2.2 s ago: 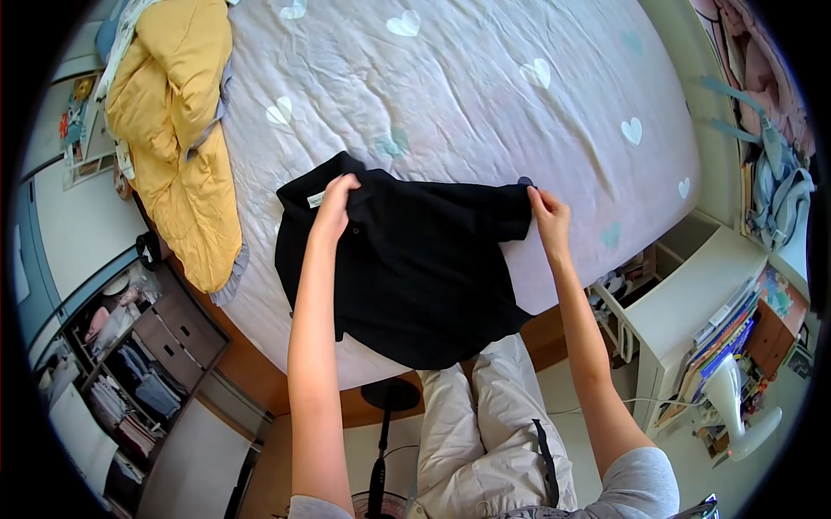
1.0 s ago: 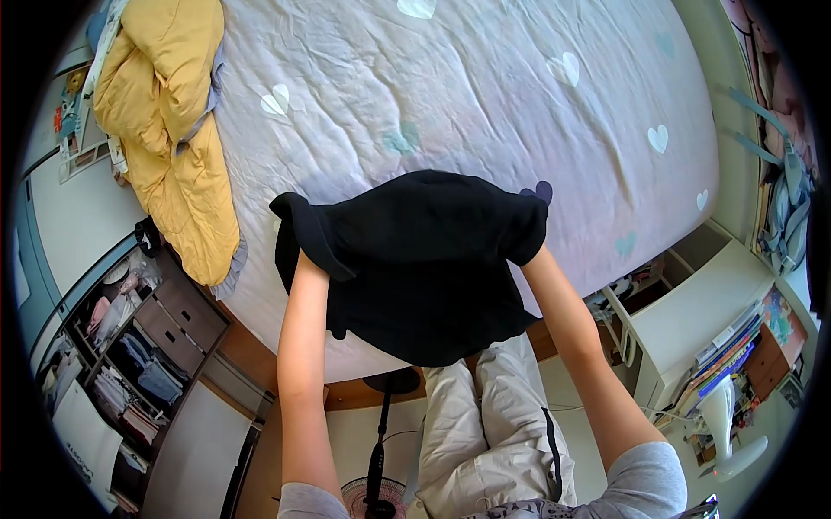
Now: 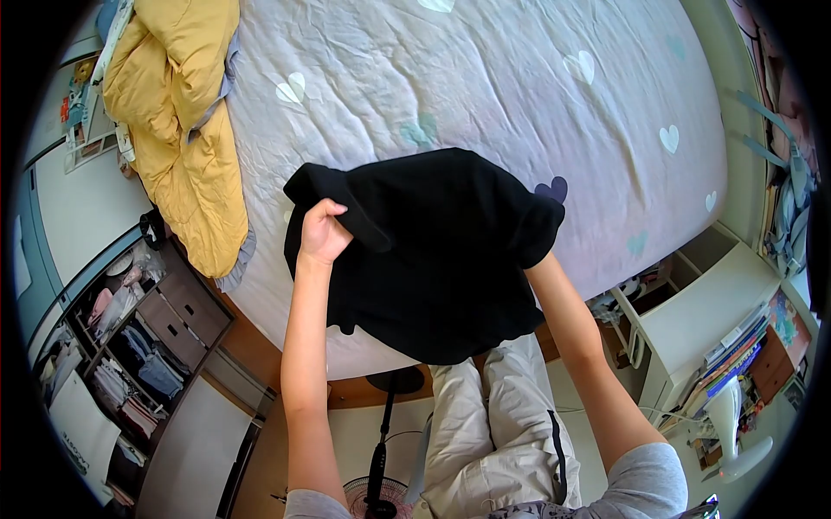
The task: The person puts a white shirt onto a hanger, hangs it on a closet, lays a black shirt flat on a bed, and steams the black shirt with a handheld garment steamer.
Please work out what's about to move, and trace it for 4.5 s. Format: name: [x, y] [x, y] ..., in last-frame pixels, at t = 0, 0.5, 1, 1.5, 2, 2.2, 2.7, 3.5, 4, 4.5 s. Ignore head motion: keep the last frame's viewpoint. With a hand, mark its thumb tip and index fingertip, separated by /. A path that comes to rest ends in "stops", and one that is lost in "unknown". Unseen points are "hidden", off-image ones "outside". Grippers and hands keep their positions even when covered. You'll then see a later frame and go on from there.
black polo shirt: [421, 259] [427, 248] [439, 243] [450, 242] [456, 242] [454, 243] [449, 244] [451, 253] [446, 253] [452, 241]
left hand: [338, 204]/[357, 187] [357, 142]/[346, 147] [463, 130]/[458, 130] [457, 118]/[452, 117] [456, 119]/[453, 115] [455, 118]/[452, 114] [456, 123]/[449, 114] [415, 201]/[423, 197] [397, 195]/[405, 190] [449, 114]/[447, 109]
right hand: [489, 199]/[493, 177] [486, 187]/[489, 165] [496, 180]/[493, 166] [559, 184]/[545, 174] [580, 175]/[569, 171] [577, 177]/[568, 172] [569, 165]/[572, 160] [540, 248]/[539, 244] [530, 270]/[530, 272] [551, 146]/[554, 143]

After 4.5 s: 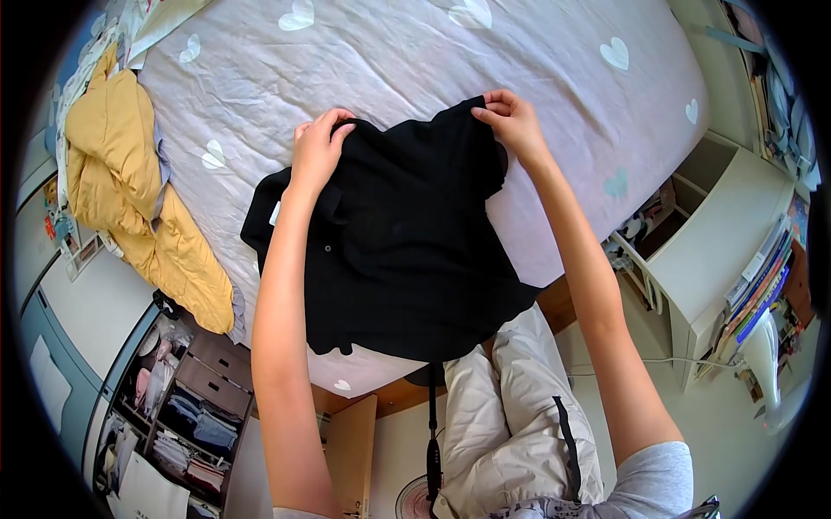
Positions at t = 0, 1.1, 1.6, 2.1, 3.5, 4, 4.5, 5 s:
black polo shirt: [396, 249] [398, 246] [396, 243] [387, 245] [359, 261] [371, 252] [376, 256] [381, 251]
left hand: [350, 124]/[349, 119] [351, 135]/[346, 129] [351, 137]/[338, 127] [296, 172]/[263, 159] [286, 207]/[288, 206] [282, 169]/[278, 166] [294, 182]/[290, 170] [295, 179]/[285, 160]
right hand: [474, 112]/[479, 106] [490, 113]/[495, 113] [503, 119]/[512, 122] [502, 118]/[512, 117] [326, 231]/[315, 224] [347, 253]/[323, 234] [366, 211]/[342, 201] [354, 125]/[362, 114]

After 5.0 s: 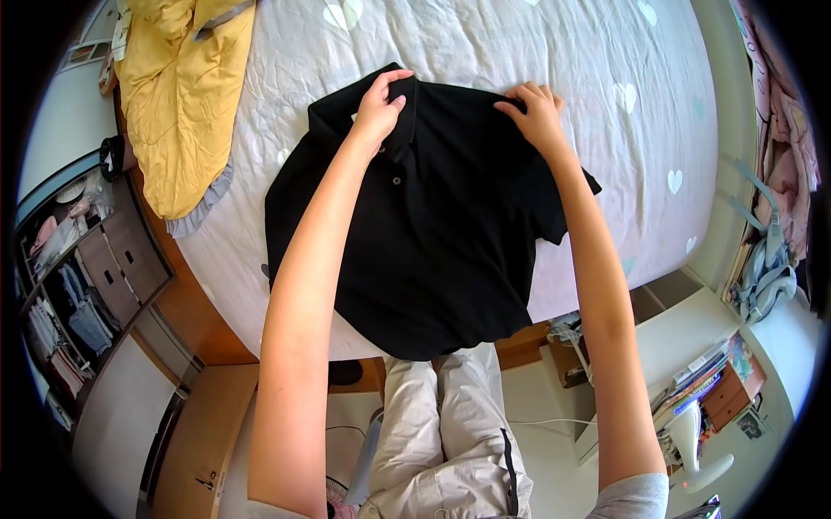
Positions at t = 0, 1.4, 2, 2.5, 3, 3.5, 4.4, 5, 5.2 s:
black polo shirt: [422, 221] [418, 222] [416, 223] [416, 227] [408, 230] [398, 236] [357, 253] [348, 257] [342, 260]
left hand: [405, 98]/[411, 75] [389, 143]/[388, 129] [376, 136]/[378, 127] [270, 221]/[250, 214] [276, 277]/[271, 272] [284, 290]/[293, 289] [266, 292]/[270, 292] [275, 281]/[272, 278] [262, 274]/[262, 276]
right hand: [501, 98]/[511, 96] [418, 229]/[410, 205] [419, 232]/[413, 210] [436, 291]/[433, 264] [291, 209]/[275, 192] [273, 165]/[277, 159] [280, 189]/[272, 188] [275, 186]/[270, 181] [276, 178]/[271, 177]

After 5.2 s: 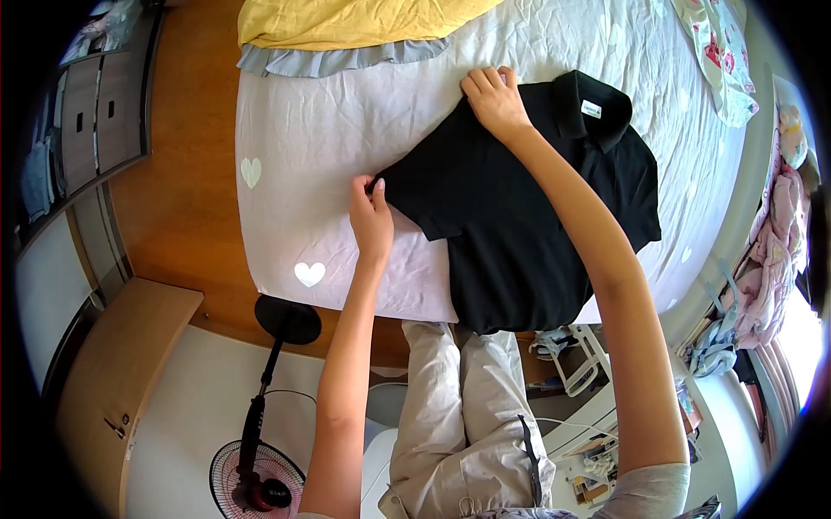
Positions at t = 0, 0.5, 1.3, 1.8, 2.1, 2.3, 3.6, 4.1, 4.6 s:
black polo shirt: [532, 208] [545, 214] [543, 227] [536, 232] [536, 234] [526, 226] [524, 239] [539, 262] [541, 265]
left hand: [381, 179]/[374, 181] [434, 259]/[414, 250] [452, 321]/[449, 320] [465, 340]/[452, 324] [414, 333]/[420, 325] [406, 332]/[410, 330] [423, 357]/[435, 350] [414, 371]/[416, 363] [419, 373]/[423, 366]
right hand: [472, 91]/[469, 86] [523, 133]/[530, 112] [572, 304]/[569, 305] [551, 317]/[539, 322] [557, 324]/[550, 322] [561, 323]/[557, 327] [550, 354]/[545, 349] [564, 363]/[565, 353] [563, 360]/[564, 347]

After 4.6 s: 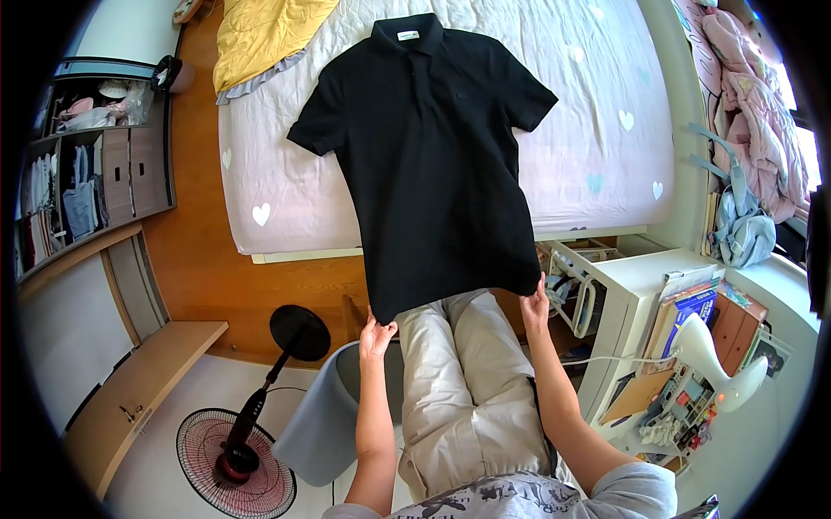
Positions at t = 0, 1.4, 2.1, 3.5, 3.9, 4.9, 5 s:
black polo shirt: [428, 158] [430, 158] [418, 134] [419, 133] [417, 128] [421, 128] [418, 134]
left hand: [370, 312]/[372, 303] [381, 304]/[379, 298] [350, 157]/[344, 160] [340, 167]/[339, 168] [293, 132]/[302, 135] [313, 81]/[306, 91] [310, 80]/[303, 87]
right hand: [539, 281]/[538, 270] [540, 282]/[540, 275] [360, 227]/[362, 215] [347, 215]/[354, 215] [346, 215]/[353, 217] [342, 223]/[348, 213] [379, 204]/[385, 192]

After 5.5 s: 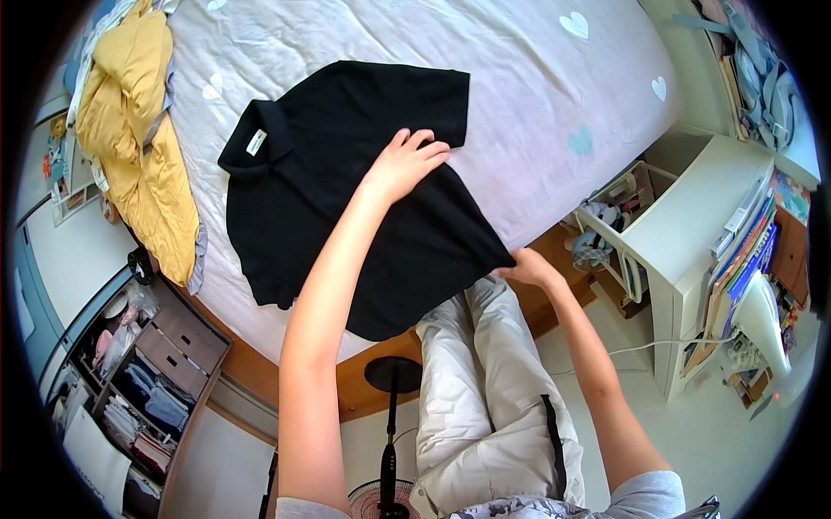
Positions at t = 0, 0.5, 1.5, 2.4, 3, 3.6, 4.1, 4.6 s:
black polo shirt: [361, 201] [372, 200] [386, 185] [389, 168] [386, 169] [392, 167] [372, 185] [363, 200]
left hand: [421, 162]/[445, 153] [444, 152]/[441, 152] [440, 76]/[432, 65] [447, 67]/[441, 60] [449, 63]/[439, 59] [452, 62]/[445, 47] [506, 310]/[509, 284] [378, 327]/[372, 324]
right hand: [496, 272]/[504, 261] [516, 293]/[519, 278] [418, 148]/[435, 146] [453, 135]/[453, 130] [457, 139]/[463, 145] [466, 134]/[479, 134] stops

